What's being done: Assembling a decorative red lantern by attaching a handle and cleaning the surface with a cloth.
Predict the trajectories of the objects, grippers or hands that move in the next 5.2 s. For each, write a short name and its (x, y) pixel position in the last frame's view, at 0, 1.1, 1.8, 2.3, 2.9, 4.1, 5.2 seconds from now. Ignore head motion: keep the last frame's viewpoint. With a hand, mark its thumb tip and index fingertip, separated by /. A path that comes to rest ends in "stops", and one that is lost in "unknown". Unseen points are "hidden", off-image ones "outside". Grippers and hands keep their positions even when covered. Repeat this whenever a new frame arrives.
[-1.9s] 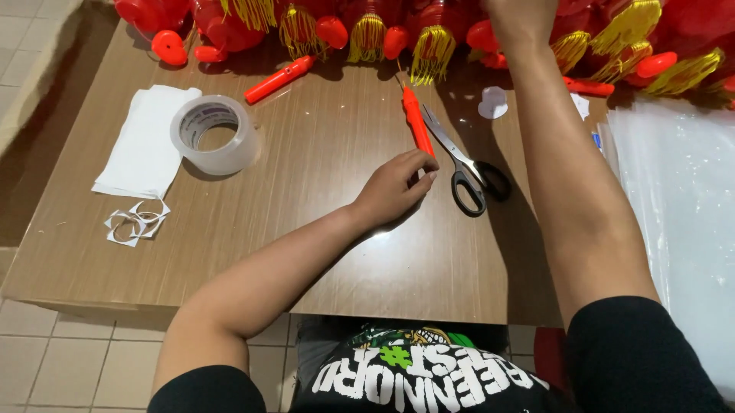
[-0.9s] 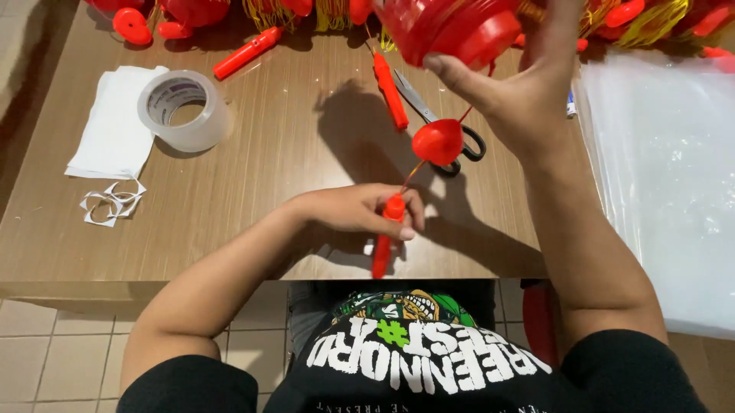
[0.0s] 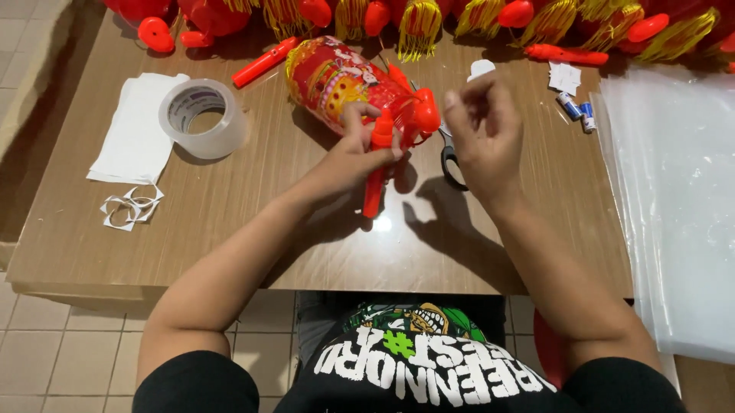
red tubular lantern handle: (377, 174) (420, 157) (413, 155) (402, 175) (399, 180) (401, 175) (389, 153)
small red handle cap on wire: (384, 126) (456, 125) (451, 124) (444, 130) (443, 131) (443, 129) (419, 169)
left hand: (399, 156)/(383, 119) (434, 165)/(436, 155) (427, 164)/(421, 144) (415, 141)/(431, 160) (418, 156)/(430, 165) (418, 150)/(435, 158) (405, 131)/(414, 129)
right hand: (443, 100)/(452, 101) (438, 112)/(439, 154) (434, 113)/(441, 153) (427, 115)/(435, 155) (425, 119)/(433, 154) (428, 118)/(440, 149) (474, 124)/(485, 135)

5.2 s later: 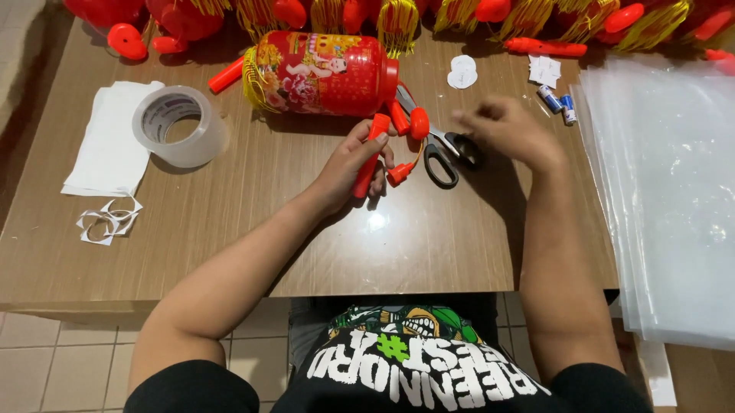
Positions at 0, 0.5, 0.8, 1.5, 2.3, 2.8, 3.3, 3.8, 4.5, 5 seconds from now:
red tubular lantern handle: (371, 157) (378, 161) (379, 164) (393, 168) (392, 160) (385, 159) (386, 160) (370, 136) (370, 138) (379, 149)
small red handle cap on wire: (399, 174) (399, 174) (399, 174) hidden hidden hidden hidden (398, 175) (415, 133) (412, 145)
blue and white battery: (549, 100) (544, 98) (529, 91) (421, 113) (416, 120) (430, 131) (407, 140) (382, 116) (391, 134) hidden
blue and white battery: (568, 109) (548, 103) (539, 101) (416, 131) hidden hidden hidden hidden hidden hidden
left hand: (385, 135)/(395, 132) (392, 143)/(404, 139) (394, 145)/(405, 140) (409, 166)/(417, 156) (407, 161)/(413, 148) (407, 161)/(412, 135) (409, 165)/(412, 134) (385, 137)/(386, 108) (382, 144)/(386, 120) (383, 159)/(386, 139)
right hand: (456, 124)/(468, 135) (537, 97)/(553, 98) (519, 91)/(532, 95) (424, 117)/(428, 106) (412, 134)/(408, 100) (431, 137)/(425, 117) (415, 148)/(415, 112) (403, 184)/(398, 161) (415, 153)/(412, 129) (411, 160)/(405, 137)

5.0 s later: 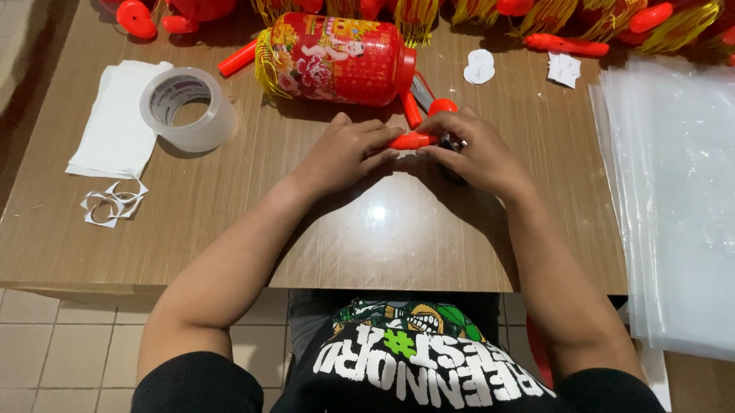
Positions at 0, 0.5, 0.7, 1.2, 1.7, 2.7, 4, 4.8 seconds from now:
red tubular lantern handle: (393, 142) (392, 147) (395, 147) (397, 142) (398, 139) (396, 123) (393, 114) (393, 112)
small red handle cap on wire: (426, 140) (423, 144) (426, 144) (421, 138) (433, 138) (443, 120) (444, 112) (443, 111)
left hand: (396, 153)/(400, 133) (403, 157)/(405, 138) (405, 159)/(406, 139) (401, 155)/(405, 144) (403, 151)/(411, 127) (388, 139)/(378, 122) (366, 98)/(364, 122) (362, 96)/(365, 116)
right hand: (425, 155)/(420, 131) (420, 160)/(417, 137) (420, 162)/(418, 142) (415, 145)/(417, 156) (418, 151)/(417, 132) (434, 131)/(429, 117) (437, 125)/(435, 100) (438, 125)/(438, 102)

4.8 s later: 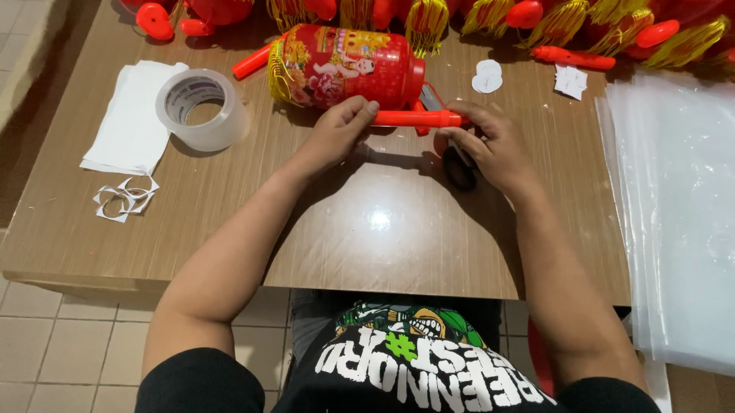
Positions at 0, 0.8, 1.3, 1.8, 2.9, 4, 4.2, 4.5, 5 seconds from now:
red tubular lantern handle: (402, 118) (402, 130) (405, 131) (411, 148) (402, 139) (401, 138) (402, 138) (400, 138) (386, 122)
small red handle cap on wire: (451, 118) (454, 125) (453, 125) (440, 137) (436, 121) (435, 120) (436, 120) (436, 120) (415, 101)
left hand: (372, 101)/(375, 121) (387, 133)/(384, 127) (400, 137)/(398, 133) (410, 152)/(417, 154) (409, 144)/(401, 151) (408, 141)/(400, 150) (409, 142)/(402, 149) (408, 142)/(404, 150) (397, 126)/(378, 143)
right hand: (446, 132)/(447, 109) (445, 140)/(443, 116) (441, 147)/(441, 120) (430, 157)/(428, 128) (435, 140)/(458, 86) (439, 134)/(458, 91) (439, 134)/(459, 91) (439, 135)/(457, 91) (437, 137)/(467, 82)

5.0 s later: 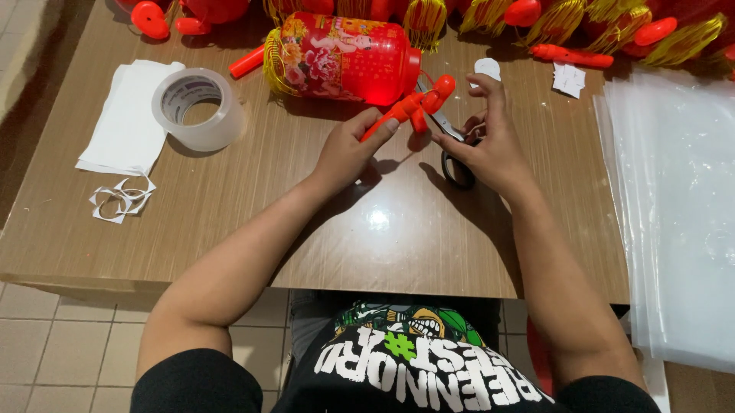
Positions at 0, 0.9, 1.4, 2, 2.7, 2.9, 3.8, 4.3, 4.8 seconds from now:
red printed lantern with gold fringe: (341, 59) (341, 59) (341, 59) (362, 106) (382, 106) (380, 100) (441, 129) (452, 129) (488, 92)
red tubular lantern handle: (384, 122) (411, 137) (404, 138) (445, 211) (370, 164) (358, 156) (345, 94) (376, 119) (370, 108)
small red handle cap on wire: (413, 101) (445, 120) (434, 116) (488, 210) (387, 149) (371, 139) (346, 34) (377, 66) (370, 56)
left hand: (395, 126)/(376, 143) (412, 148)/(417, 122) (410, 146)/(417, 129) (443, 217)/(459, 204) (412, 196)/(394, 159) (403, 196)/(379, 159) (366, 99)/(364, 92) (406, 131)/(390, 111) (399, 125)/(385, 97)
right hand: (436, 137)/(466, 81) (433, 127)/(424, 130) (424, 134)/(423, 146) (487, 98)/(481, 102) (429, 169)/(431, 107) (399, 182)/(427, 90) (490, 95)/(426, 89) (507, 80)/(445, 77) (532, 102)/(535, 45)

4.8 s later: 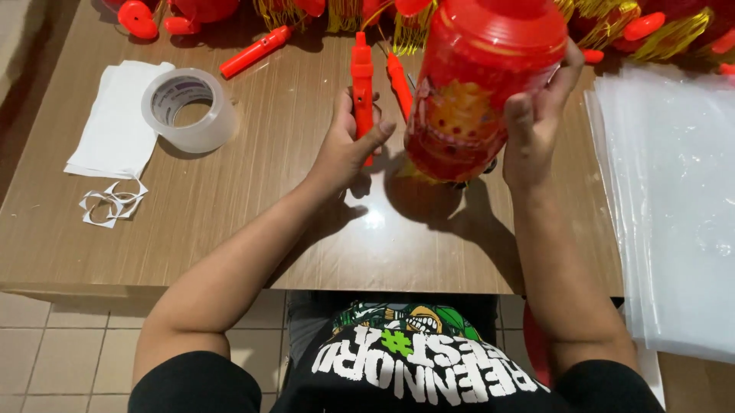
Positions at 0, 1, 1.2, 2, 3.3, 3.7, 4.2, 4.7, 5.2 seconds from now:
red printed lantern with gold fringe: (480, 86) (367, 54) (352, 57) (341, 53) (385, 70) (328, 52) (415, 85) (423, 79) (431, 74)
red tubular lantern handle: (363, 106) (303, 61) (296, 71) (273, 55) (308, 76) (262, 56) (336, 85) (333, 87) (349, 84)
small red handle cap on wire: (362, 53) hidden hidden hidden (292, 29) (309, 30) (330, 31) (332, 37) (360, 50)
left hand: (392, 122)/(378, 94) (346, 93)/(328, 58) (323, 79)/(312, 55) (317, 76)/(288, 37) (367, 116)/(314, 65) (304, 69)/(277, 36) (375, 127)/(342, 63) (385, 143)/(345, 72) (398, 147)/(356, 73)
right hand: (524, 97)/(526, 40) (417, 84)/(468, 18) (388, 137)/(405, 109) (408, 143)/(404, 132) (386, 145)/(382, 152) (393, 143)/(387, 143) (379, 171)/(371, 124) (379, 170)/(370, 142) (436, 142)/(440, 79)

